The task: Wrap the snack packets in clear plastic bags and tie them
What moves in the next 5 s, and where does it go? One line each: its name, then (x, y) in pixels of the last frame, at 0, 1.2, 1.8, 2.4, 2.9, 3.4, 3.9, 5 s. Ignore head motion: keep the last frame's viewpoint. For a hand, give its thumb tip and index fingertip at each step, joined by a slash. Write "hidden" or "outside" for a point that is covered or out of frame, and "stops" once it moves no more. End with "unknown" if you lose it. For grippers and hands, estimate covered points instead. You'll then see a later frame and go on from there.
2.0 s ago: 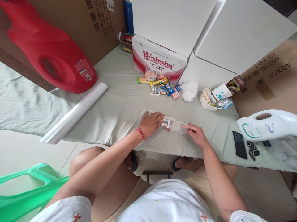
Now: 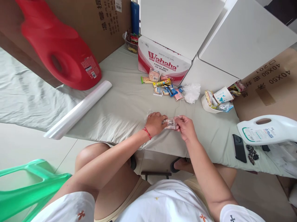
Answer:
small red and white snack packet: (170, 124) (172, 125) (163, 124) (159, 122) (165, 120) (171, 121) (172, 125) (172, 127)
clear plastic wrap sheet: (170, 123) (173, 124) (164, 121) (160, 121) (165, 120) (171, 121) (172, 125) (172, 127)
left hand: (167, 122)/(167, 119) (172, 124)/(175, 123) (161, 117)/(160, 112) (156, 118)/(154, 118) (163, 115)/(164, 114) (168, 122)/(172, 120) (172, 127)/(177, 117) (171, 131)/(179, 113)
right hand: (174, 118)/(177, 120) (182, 119)/(185, 121) (162, 127)/(163, 118) (159, 127)/(161, 117) unknown

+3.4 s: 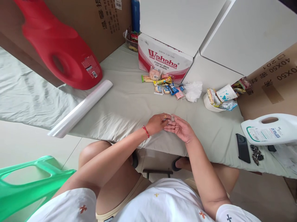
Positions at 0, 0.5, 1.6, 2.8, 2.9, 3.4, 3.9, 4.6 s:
small red and white snack packet: (171, 120) (172, 124) (172, 126) (169, 124) (170, 124) (174, 127) (174, 125) (173, 120)
clear plastic wrap sheet: (171, 120) (172, 124) (172, 126) (169, 124) (170, 123) (174, 127) (174, 124) (174, 120)
left hand: (168, 121)/(172, 119) (172, 126)/(177, 116) (171, 130)/(179, 112) (173, 126)/(173, 118) (173, 127)/(172, 117) (174, 128)/(176, 122) (170, 131)/(179, 129) (163, 112)/(166, 111)
right hand: (174, 118)/(170, 117) (176, 114)/(172, 116) (173, 126)/(172, 124) (174, 123)/(170, 118) (175, 124)/(170, 119) (176, 121)/(172, 120) (181, 125)/(178, 118) (174, 126)/(174, 117)

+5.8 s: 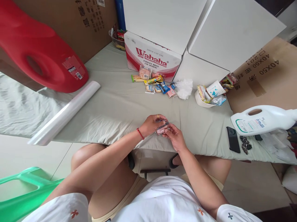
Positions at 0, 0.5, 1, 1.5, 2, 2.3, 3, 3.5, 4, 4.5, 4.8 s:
small red and white snack packet: (163, 128) (199, 116) (212, 100) (210, 100) stops
clear plastic wrap sheet: (163, 128) (199, 116) (212, 100) (210, 100) stops
clear plastic wrap sheet: hidden hidden hidden hidden hidden (186, 88) (188, 91) (166, 122) (167, 121) (168, 127) (171, 129)
left hand: (168, 123)/(167, 121) (167, 123)/(165, 114) (161, 119)/(163, 116) (157, 119)/(162, 119) (158, 119)/(162, 119) (158, 119)/(162, 119) (162, 118)/(162, 119) (167, 113)/(163, 118) (164, 114)/(161, 118) (167, 119)/(163, 121) (170, 124)/(166, 124)
right hand: (165, 130)/(165, 124) (200, 119)/(202, 119) (209, 108)/(210, 110) (207, 105)/(207, 101) (192, 91)/(191, 88) (190, 91)/(190, 91) (189, 95)/(193, 96) (172, 121)/(170, 120) (176, 121)/(175, 121) (176, 124)/(173, 124) (178, 124)/(176, 124)

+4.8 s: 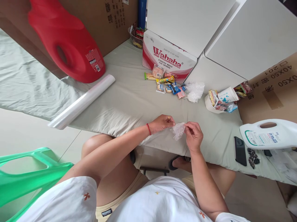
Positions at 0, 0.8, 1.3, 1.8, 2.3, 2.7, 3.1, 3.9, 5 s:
clear plastic wrap sheet: (179, 130) (178, 123) (180, 125) (181, 119) (173, 122) (179, 119) (179, 122) (172, 124) (171, 122)
left hand: (178, 125)/(174, 125) (175, 118)/(170, 119) (172, 113)/(167, 114) (175, 113)/(174, 121) (174, 118)/(169, 118) (175, 116)/(170, 116) (175, 119)/(172, 119) (165, 109)/(163, 110) unknown
right hand: (186, 127)/(184, 126) (184, 124)/(185, 124) (189, 126)/(190, 126) (182, 129)/(181, 127) (177, 132)/(175, 130) (193, 125)/(187, 125) (183, 115)/(182, 118) (183, 124)/(183, 126) (181, 121)/(182, 122)

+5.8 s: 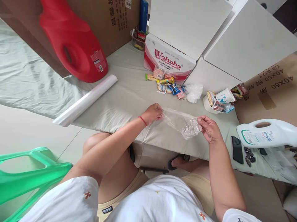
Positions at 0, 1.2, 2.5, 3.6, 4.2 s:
clear plastic wrap sheet: (181, 123) (178, 126) (178, 123) (180, 122) (175, 114)
left hand: (165, 113)/(161, 111) (169, 110)/(166, 100) (171, 111)/(167, 112) (166, 111)/(166, 107) (176, 117)/(171, 123)
right hand: (197, 119)/(197, 119) (189, 123)/(190, 120) (192, 134)/(194, 127) (190, 126)/(187, 125) (173, 124)/(170, 122)

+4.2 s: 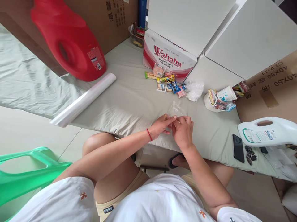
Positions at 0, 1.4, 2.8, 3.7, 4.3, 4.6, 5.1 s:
clear plastic wrap sheet: (176, 113) (177, 115) (175, 114) (175, 122) stops
left hand: (177, 116)/(171, 122) (167, 112)/(168, 117) (153, 113)/(155, 104) (160, 128)/(166, 115) (167, 114)/(170, 114) (164, 113)/(166, 114) (170, 114)/(172, 109)
right hand: (174, 123)/(170, 121) (190, 119)/(190, 119) (194, 119)/(197, 118) (193, 125)/(196, 118) (146, 162)/(142, 147) (152, 146)/(150, 135) (182, 125)/(184, 117)

